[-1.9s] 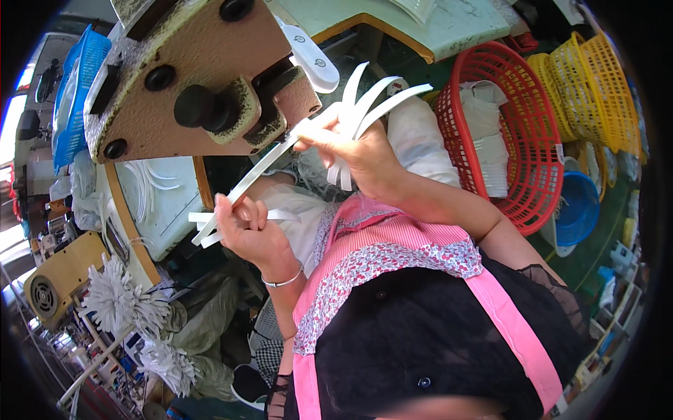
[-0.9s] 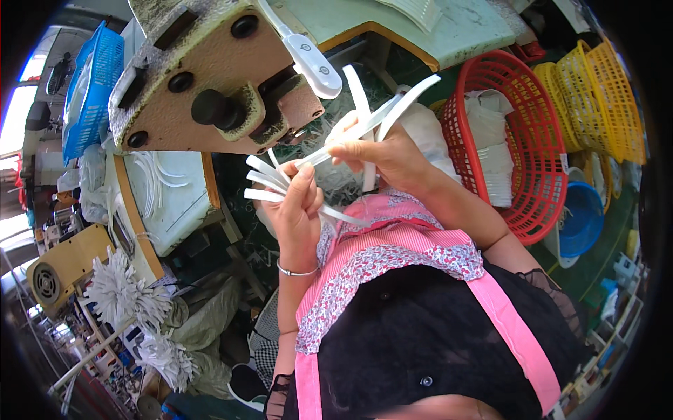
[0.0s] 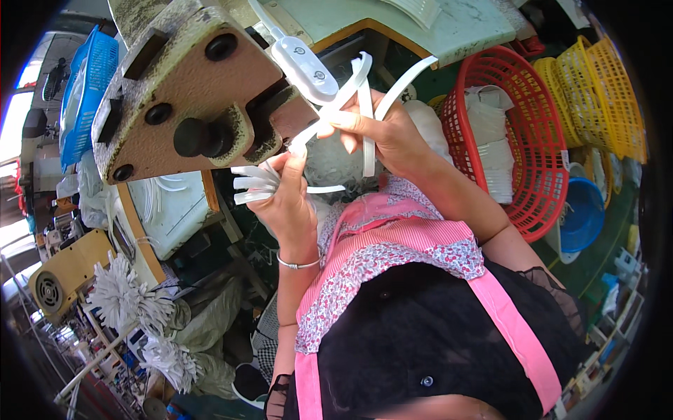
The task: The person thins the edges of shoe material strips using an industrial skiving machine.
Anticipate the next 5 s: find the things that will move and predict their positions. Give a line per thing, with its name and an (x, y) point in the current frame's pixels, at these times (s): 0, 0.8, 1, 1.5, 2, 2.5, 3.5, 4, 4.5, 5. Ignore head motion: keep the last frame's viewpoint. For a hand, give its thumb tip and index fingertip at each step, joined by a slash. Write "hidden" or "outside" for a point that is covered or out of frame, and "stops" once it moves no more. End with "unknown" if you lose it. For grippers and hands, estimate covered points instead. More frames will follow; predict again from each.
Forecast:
bunch of white strips: (271, 187) (273, 197) (269, 184) (265, 189) (254, 202) (240, 222) (288, 194) (285, 194) (279, 190) (275, 188)
white strip: (329, 111) (304, 137) (305, 134) (300, 140) (289, 150) (271, 167) hidden hidden hidden hidden
white strip: (367, 118) (346, 134) (348, 129) (345, 134) (362, 128) (348, 136) (355, 129) (369, 134) (346, 144) (344, 147)
white strip: (383, 109) (366, 123) (368, 122) (365, 122) (380, 121) (367, 127) (384, 120) (393, 134) (371, 149) (370, 149)
left hand: (295, 152)/(292, 151) (275, 178)/(267, 169) (294, 157)/(285, 157) (276, 162)/(284, 165) (258, 173)/(264, 176) (219, 203)/(235, 197) (314, 172)/(312, 167) (299, 167)/(300, 160) (296, 156)/(293, 147) (295, 159)/(289, 153)
right hand: (339, 120)/(332, 118) (311, 140)/(307, 142) (313, 141)/(310, 140) (311, 144)/(309, 142) (335, 126)/(331, 128) (314, 139)/(313, 138) (343, 115)/(337, 129) (339, 151)/(336, 143) (331, 149)/(327, 147) (328, 152)/(326, 148)

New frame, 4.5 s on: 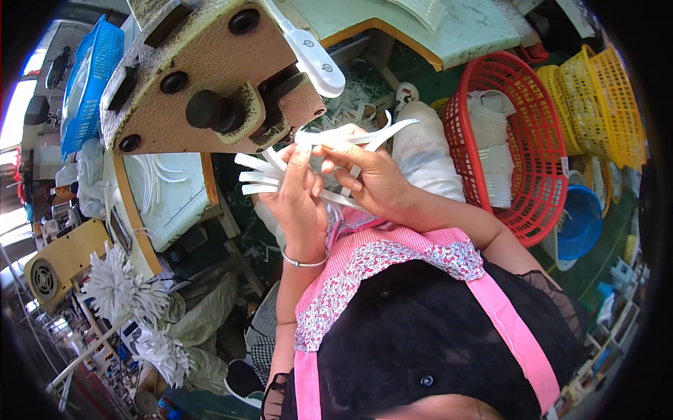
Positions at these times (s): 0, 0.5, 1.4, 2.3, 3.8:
bunch of white strips: (280, 183) (276, 180) (271, 182) (240, 211) (237, 215)
white strip: (349, 140) (347, 142) (335, 108) (304, 132) (266, 163)
white strip: (373, 145) (372, 145) (373, 107) (365, 114) (371, 125)
left hand: (299, 149)/(296, 141) (298, 152)/(292, 146) (293, 149)/(291, 146) (233, 182)/(239, 190) (228, 191)/(239, 202)
right hand: (334, 144)/(330, 141) (331, 146)/(329, 142) (334, 124)/(325, 128) (314, 135)/(310, 135) (321, 130)/(321, 131)

